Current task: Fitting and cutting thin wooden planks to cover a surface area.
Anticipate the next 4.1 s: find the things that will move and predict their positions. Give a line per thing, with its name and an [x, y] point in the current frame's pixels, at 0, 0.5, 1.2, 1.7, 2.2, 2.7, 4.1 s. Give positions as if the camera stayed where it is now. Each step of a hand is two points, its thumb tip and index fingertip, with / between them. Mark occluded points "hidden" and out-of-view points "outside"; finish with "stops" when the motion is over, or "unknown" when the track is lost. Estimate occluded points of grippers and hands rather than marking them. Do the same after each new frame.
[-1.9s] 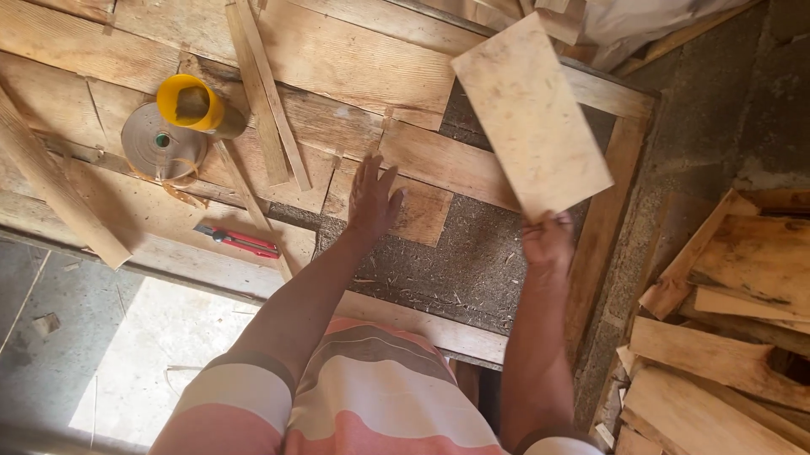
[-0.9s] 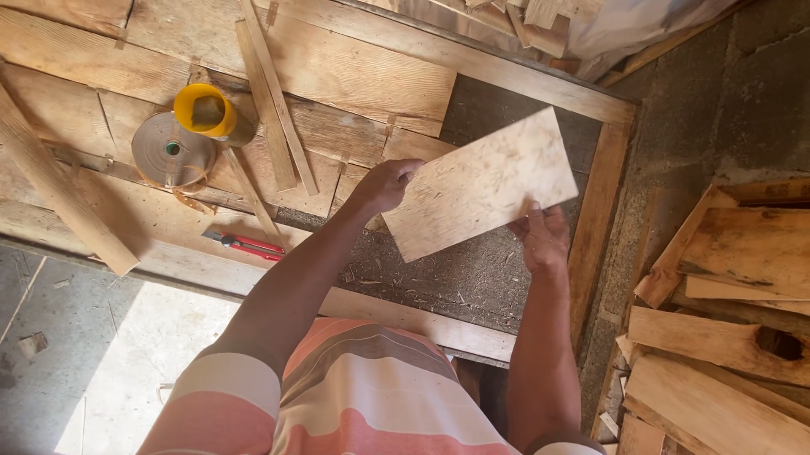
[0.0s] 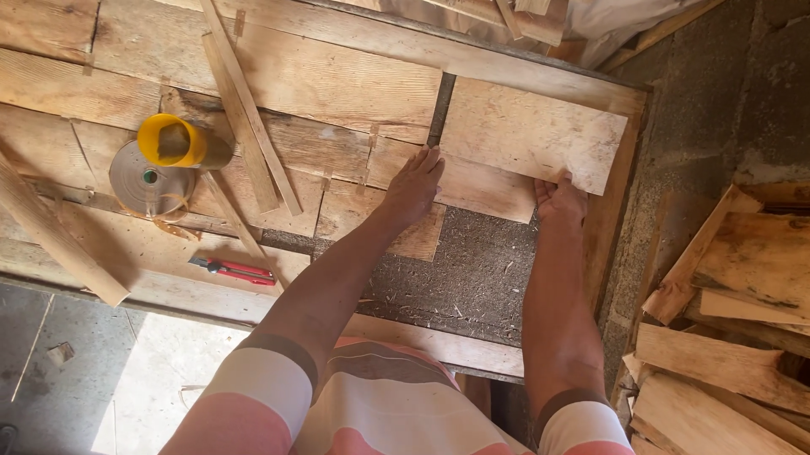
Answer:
wide pale rectangular veneer plank: [532, 134] [533, 126] [540, 126] [541, 122] [542, 121] [541, 121] [531, 119]
left hand: [439, 187]/[440, 158] [444, 187]/[442, 155] [448, 181]/[443, 150] [456, 182]/[441, 148] [463, 183]/[439, 145] [463, 187]/[439, 145] [455, 202]/[454, 163]
right hand: [570, 172]/[568, 175] [576, 179]/[562, 194] [574, 192]/[600, 168] [572, 189]/[597, 165] [573, 187]/[598, 162] [577, 191]/[597, 171] [575, 191]/[594, 169]

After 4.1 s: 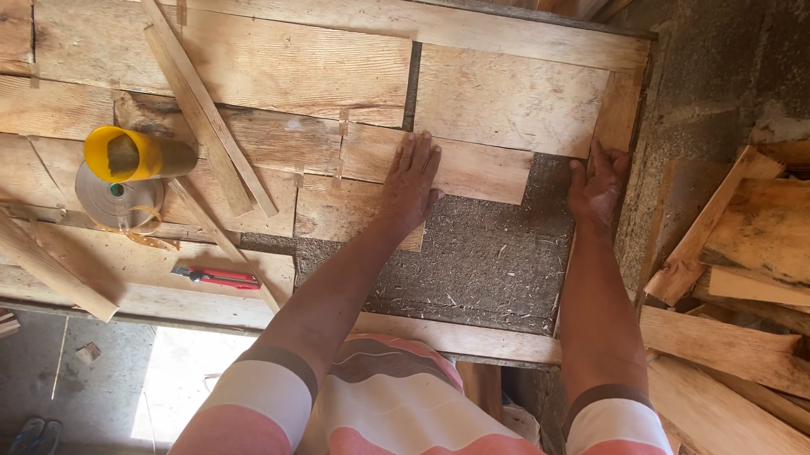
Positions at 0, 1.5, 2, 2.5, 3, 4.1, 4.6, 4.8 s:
red utility knife: [219, 277] [219, 277] [219, 277] [210, 274] [287, 309] [560, 223] [584, 170] [585, 127]
left hand: [440, 189]/[435, 147] [258, 313]/[251, 312] [210, 263]/[187, 281] [216, 263]/[214, 267] [293, 303]/[287, 295] [536, 142]/[554, 121] [569, 118]/[577, 80] [568, 115]/[577, 80]
right hand: [572, 165]/[592, 139] [579, 183]/[613, 152] [458, 275]/[471, 253] [431, 317]/[441, 297] [332, 348]/[336, 311] [545, 240]/[556, 222] [568, 199]/[601, 164] [578, 159]/[598, 128]

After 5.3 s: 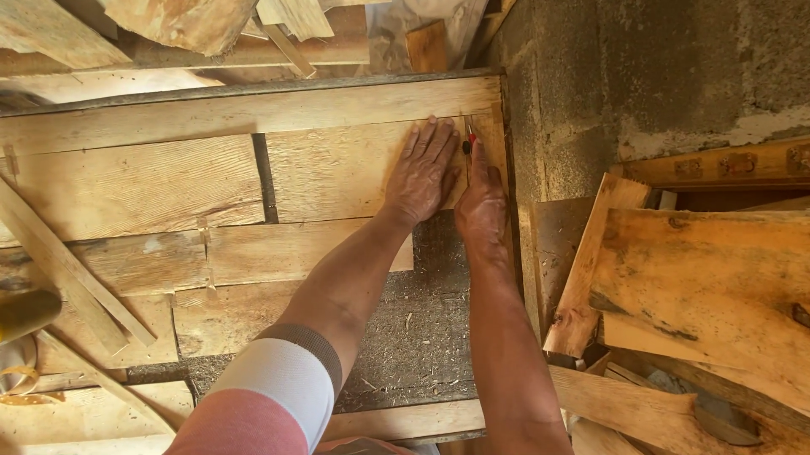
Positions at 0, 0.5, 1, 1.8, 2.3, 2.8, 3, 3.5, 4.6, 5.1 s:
red utility knife: [471, 144] [469, 139] [468, 151] [469, 197] [462, 148] [461, 148] [460, 150] [467, 155] [465, 147] [464, 145]
right hand: [474, 183]/[483, 139] [481, 189]/[482, 136] [478, 194]/[481, 146] [497, 247]/[488, 222] [477, 173]/[483, 138] [468, 173]/[481, 143] [471, 176]/[482, 144] [482, 188]/[488, 154] [477, 175]/[487, 144] [483, 177]/[487, 136]

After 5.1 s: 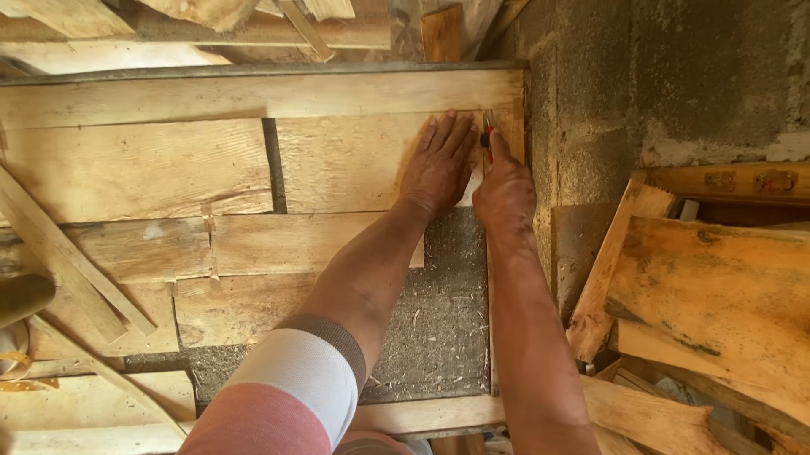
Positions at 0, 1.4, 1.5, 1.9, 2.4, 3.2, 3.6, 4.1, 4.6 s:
wide pale rectangular veneer plank: [380, 162] [380, 162] [380, 162] [379, 159] [387, 158] [396, 163] [394, 163] [371, 143] [371, 143]
red utility knife: [489, 139] [532, 96] [558, 110] [506, 170] [513, 162] [522, 164] [523, 163] [523, 169] [539, 168]
left hand: [472, 165]/[475, 126] [453, 156]/[461, 121] [453, 156]/[464, 123] [463, 158]/[463, 122] [415, 157]/[422, 130] [355, 194]/[318, 166] [355, 195]/[315, 163] [353, 271]/[326, 245] [223, 453]/[211, 447]
right hand: [498, 171]/[504, 128] [494, 125]/[513, 119] [511, 132]/[519, 133] [470, 204]/[484, 180] [483, 196]/[489, 176] [488, 201]/[500, 175] [488, 199]/[499, 173] [486, 205]/[498, 171] [504, 203]/[514, 170]

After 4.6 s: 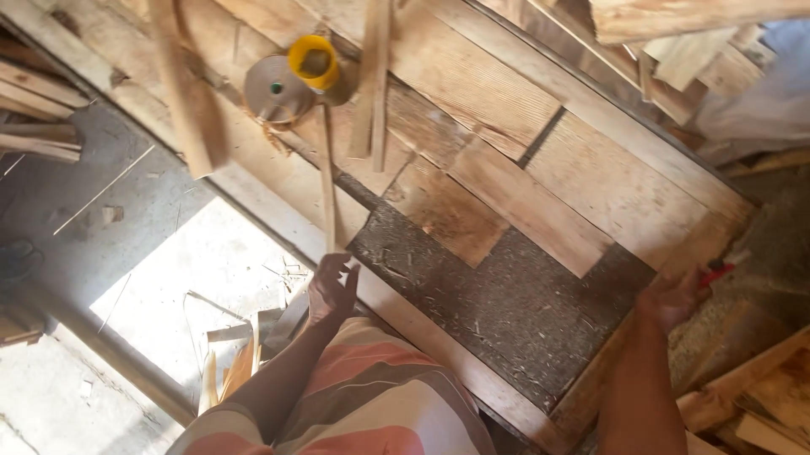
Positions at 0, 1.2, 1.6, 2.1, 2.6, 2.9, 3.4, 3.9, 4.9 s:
red utility knife: [716, 272] [210, 131] [132, 128] [149, 125] [160, 124] [173, 123] [306, 171] [367, 202] [216, 162]
short strip of brown paper tape: [277, 142] [260, 129] [265, 138] [243, 148] [246, 148] [247, 149] [224, 142] [292, 134] [306, 118]
left hand: [357, 267]/[350, 256] [274, 138]/[277, 138] [273, 149]/[276, 141] [252, 155]/[260, 135] [257, 153]/[266, 137] [258, 157]/[267, 135] [237, 139]/[229, 111] [297, 135]/[297, 129] [307, 110]/[320, 107]
right hand: [664, 276]/[690, 261] [324, 182]/[307, 169] [281, 170]/[267, 143] [290, 159]/[272, 143] [296, 155]/[275, 138] [295, 159]/[281, 141] [379, 203]/[379, 189] [417, 230]/[423, 224] [324, 122]/[323, 125]

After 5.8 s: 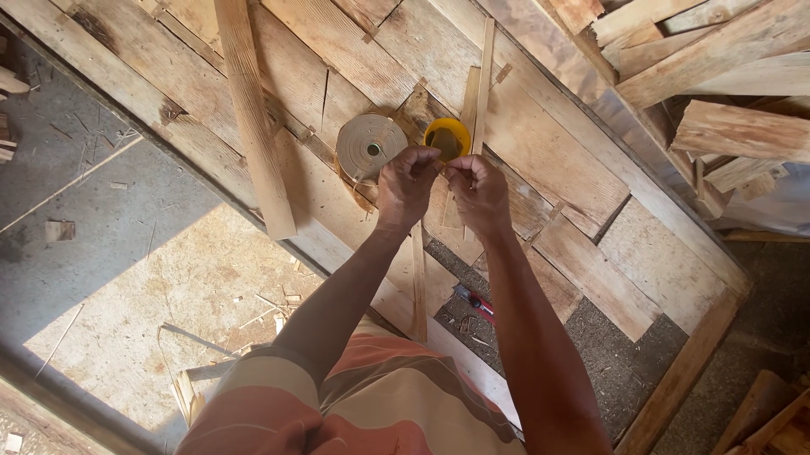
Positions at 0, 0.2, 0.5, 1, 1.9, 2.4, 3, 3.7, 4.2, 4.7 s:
short strip of brown paper tape: [442, 166] [442, 150] [438, 148] [444, 151] [457, 156] [452, 157] [446, 156] [442, 147] [441, 143] [451, 137]
left hand: [439, 163]/[437, 152] [437, 148]/[437, 137] [427, 143]/[423, 130] [443, 144]/[405, 142] [429, 136]/[405, 139] [440, 152]/[436, 146] [440, 151]/[434, 149] [435, 141]/[432, 142] [436, 134]/[434, 133] [444, 139]/[446, 134]
right hand: [447, 171]/[446, 168] [445, 155]/[443, 154] [444, 150]/[456, 143] [450, 149]/[466, 138] [459, 155]/[475, 147] [455, 153]/[470, 145] [470, 158]/[476, 151] [457, 179]/[446, 156] [463, 177]/[447, 158] [496, 188]/[502, 169]

